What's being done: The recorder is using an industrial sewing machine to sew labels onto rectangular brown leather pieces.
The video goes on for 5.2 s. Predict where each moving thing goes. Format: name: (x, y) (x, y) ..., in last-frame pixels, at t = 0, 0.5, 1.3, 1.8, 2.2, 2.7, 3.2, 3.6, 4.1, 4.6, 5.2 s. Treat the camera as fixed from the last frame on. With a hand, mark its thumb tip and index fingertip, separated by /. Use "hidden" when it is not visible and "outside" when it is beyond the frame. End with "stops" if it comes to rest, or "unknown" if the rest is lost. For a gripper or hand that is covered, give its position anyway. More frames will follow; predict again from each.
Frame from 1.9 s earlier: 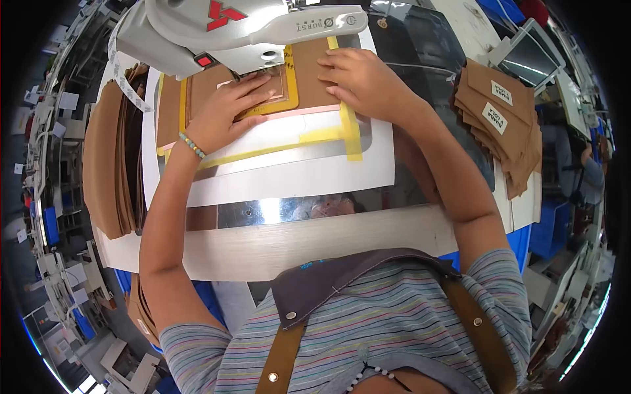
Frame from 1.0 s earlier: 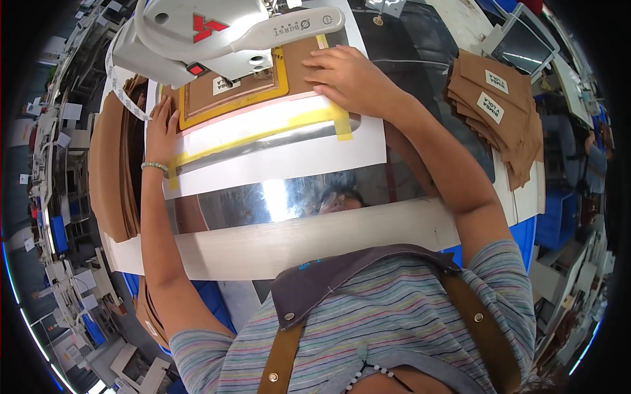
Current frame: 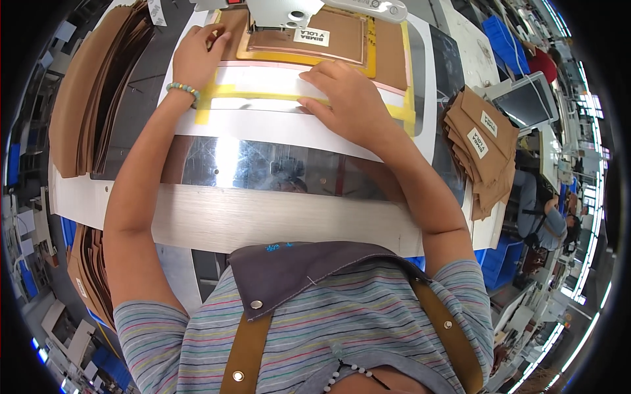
brown leather panel with sewn label: (311, 41) (333, 45) (62, 255) (87, 278) (78, 281) (67, 297) (76, 269) stops
thin translucent white strip: hidden hidden hidden (319, 65) (327, 56) (355, 46) (363, 36) (315, 38) (300, 43) (338, 53) (336, 53)
left hand: (228, 36)/(221, 30) (247, 40)/(240, 40) (52, 306)/(53, 303) (108, 326)/(114, 337) (78, 295)/(77, 301) (68, 314)/(64, 318) (49, 270)/(45, 276) (202, 95)/(208, 73) (273, 89)/(269, 57) stops
right hand: (303, 100)/(307, 80) (311, 94)/(318, 85) (320, 83)/(325, 81) (327, 71)/(321, 60) (344, 64)/(343, 58) (377, 60)/(376, 62) (386, 35)/(385, 32) (334, 33)/(334, 31) (314, 46)/(313, 46) (377, 55)/(376, 56) (386, 64)/(380, 67)

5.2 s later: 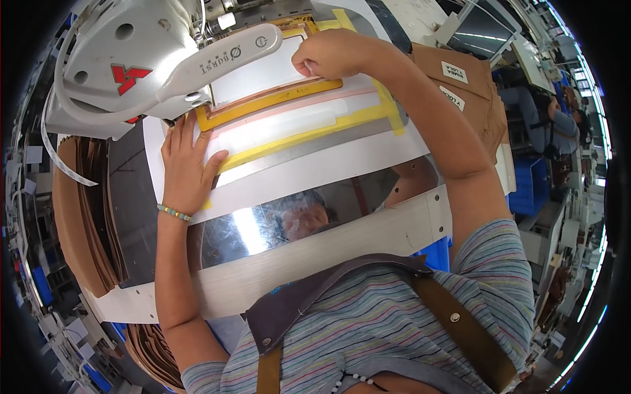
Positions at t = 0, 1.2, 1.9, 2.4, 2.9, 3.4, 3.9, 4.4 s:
large brown leather panel: hidden (63, 232) (71, 216) (94, 213) (138, 178) (161, 149) (258, 77) (270, 75)
left hand: (224, 151)/(208, 124) (127, 161)/(111, 142) (60, 202)/(62, 202) (136, 190)/(136, 181) (141, 239)/(137, 227) (127, 218)/(125, 201) (193, 151)/(196, 138) (194, 163)/(186, 135)
right hand: (321, 68)/(317, 75) (289, 77)/(271, 71) (289, 86)/(280, 84) (277, 88)/(264, 90) (220, 154)/(216, 154) (248, 136)/(242, 133) (373, 86)/(367, 82) (362, 111)/(362, 84)

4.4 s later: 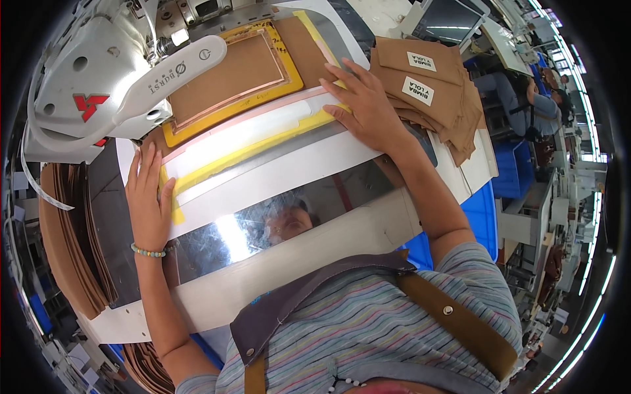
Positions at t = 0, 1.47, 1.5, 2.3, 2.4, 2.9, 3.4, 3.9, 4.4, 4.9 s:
small brown leather piece with white label: (421, 61) (421, 61) (421, 61) (259, 59) (233, 77) (221, 92) (218, 81) (227, 79) (226, 77) (231, 76)
left hand: (167, 179)/(158, 151) (163, 181)/(155, 156) (162, 181)/(154, 156) (162, 152)/(160, 128) (165, 142)/(163, 125) (172, 131)/(179, 112) (134, 120)/(139, 106) (169, 105)/(174, 83) (161, 116)/(161, 97) (162, 121)/(159, 103)
right hand: (327, 110)/(326, 84) (362, 78)/(360, 58) (377, 65)/(376, 45) (266, 46)/(262, 40) (239, 59)/(232, 57) (216, 92)/(210, 86) (205, 115)/(183, 125) (206, 115)/(183, 125) (205, 114)/(189, 120) (203, 111)/(189, 116)

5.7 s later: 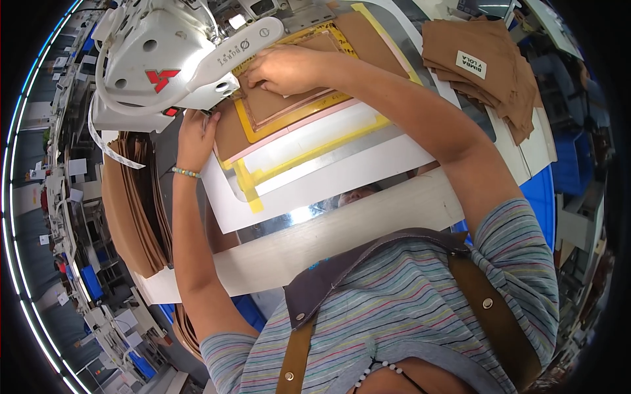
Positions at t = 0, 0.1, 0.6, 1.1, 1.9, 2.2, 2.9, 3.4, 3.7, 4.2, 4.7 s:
large brown leather panel: (294, 87) (294, 87) (298, 104) (307, 103) (302, 104) (292, 108) (258, 123) (239, 134) (230, 140) stops
small brown leather piece with white label: (293, 85) (293, 89) (298, 103) (305, 103) (300, 104) (288, 108) (255, 123) (234, 135) (225, 142) stops
left hand: (218, 116)/(212, 106) (215, 122)/(210, 111) (234, 133)/(236, 120) (269, 135)/(274, 109) (276, 131)/(278, 104) (278, 130)/(280, 104) (276, 130)/(277, 105) (264, 131)/(262, 106) (255, 129)/(253, 109) (256, 172)/(256, 140) (260, 170)/(261, 139)
right hand: (265, 88)/(254, 85) (264, 91)/(253, 89) (283, 100)/(272, 100) (354, 74)/(336, 64) (353, 73)/(334, 62) (340, 75)/(323, 69) (305, 92)/(288, 87) (293, 108)/(275, 103) (320, 83)/(305, 78) (315, 86)/(304, 83) (308, 98)/(297, 96)

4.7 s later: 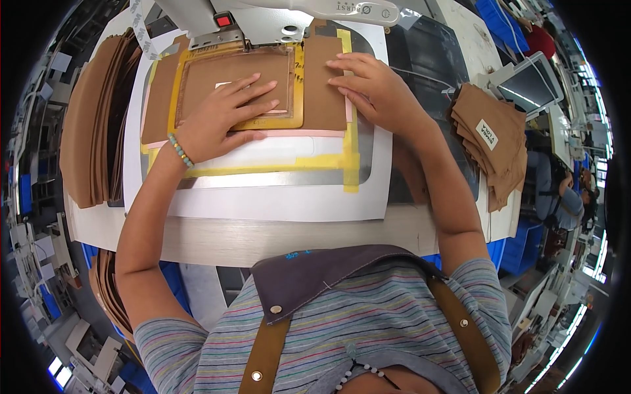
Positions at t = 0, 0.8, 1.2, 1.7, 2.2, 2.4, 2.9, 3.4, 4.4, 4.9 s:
large brown leather panel: (240, 89) (241, 68) (242, 53) (247, 47) (240, 48) (248, 49) (314, 47) (293, 49) (99, 308) (107, 305)
small brown leather piece with white label: (238, 87) (238, 66) (239, 50) (246, 46) (235, 50) (243, 48) (313, 44) (301, 45) (103, 301) (109, 296)
left hand: (257, 135)/(275, 104) (264, 107)/(277, 77) (266, 85)/(276, 60) (194, 66)/(198, 48) (166, 72)/(157, 56) (171, 70)/(168, 54) (233, 59)/(230, 45) (208, 40)/(212, 36) (122, 344)/(113, 340) (111, 301)/(112, 306)
right hand: (345, 90)/(335, 82) (358, 80)/(348, 73) (358, 78)/(350, 72) (356, 79)/(348, 71) (431, 61)/(422, 50) (424, 90)/(417, 79) (328, 110)/(328, 89) (333, 101)/(338, 95) (341, 88)/(342, 84) (339, 97)/(341, 90)

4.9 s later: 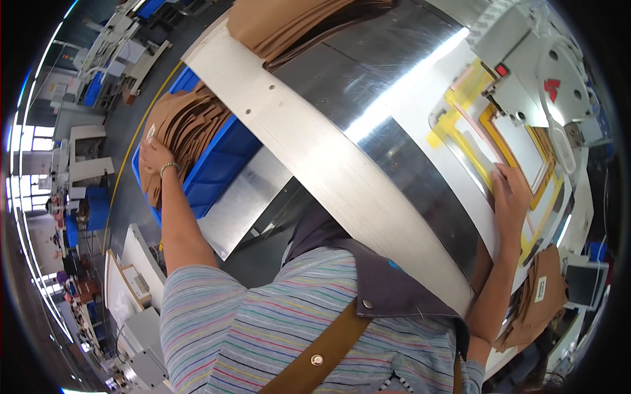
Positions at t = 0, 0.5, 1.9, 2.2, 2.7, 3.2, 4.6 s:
large brown leather panel: (158, 133) (190, 103) stops
thin translucent white strip: (480, 153) (475, 147) (481, 153) (480, 150) (544, 191) (494, 123) (506, 146)
left hand: (150, 138)/(145, 143) (135, 108)/(131, 103) (468, 137)/(474, 131) (461, 138)/(463, 133) (461, 120)/(460, 115) (455, 133)/(463, 107) unknown
right hand: (497, 173)/(499, 170) (493, 167)/(490, 158) (487, 167)/(493, 161) (489, 166)/(492, 160) (547, 175)/(542, 167) (500, 129)/(499, 125) (525, 181)/(524, 181)

